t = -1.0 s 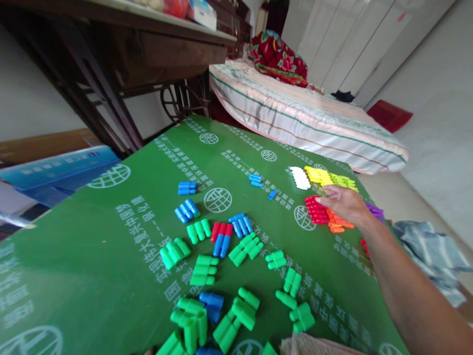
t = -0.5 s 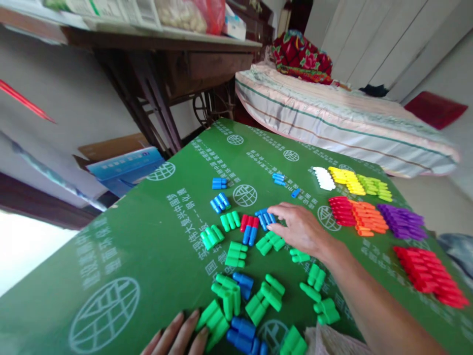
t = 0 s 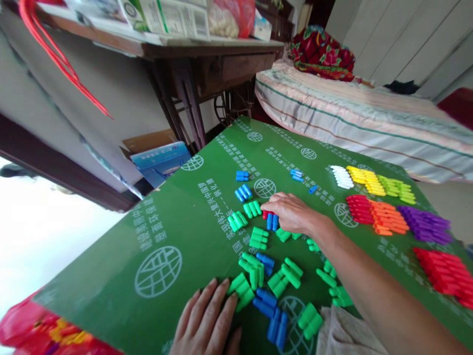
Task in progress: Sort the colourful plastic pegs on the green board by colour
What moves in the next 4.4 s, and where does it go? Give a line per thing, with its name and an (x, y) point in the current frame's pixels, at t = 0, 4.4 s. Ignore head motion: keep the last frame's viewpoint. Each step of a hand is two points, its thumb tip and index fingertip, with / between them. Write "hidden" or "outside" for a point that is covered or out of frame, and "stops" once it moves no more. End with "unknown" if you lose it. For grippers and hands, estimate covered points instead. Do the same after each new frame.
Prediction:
right hand: (279, 217)/(268, 220) (353, 279)/(345, 264)

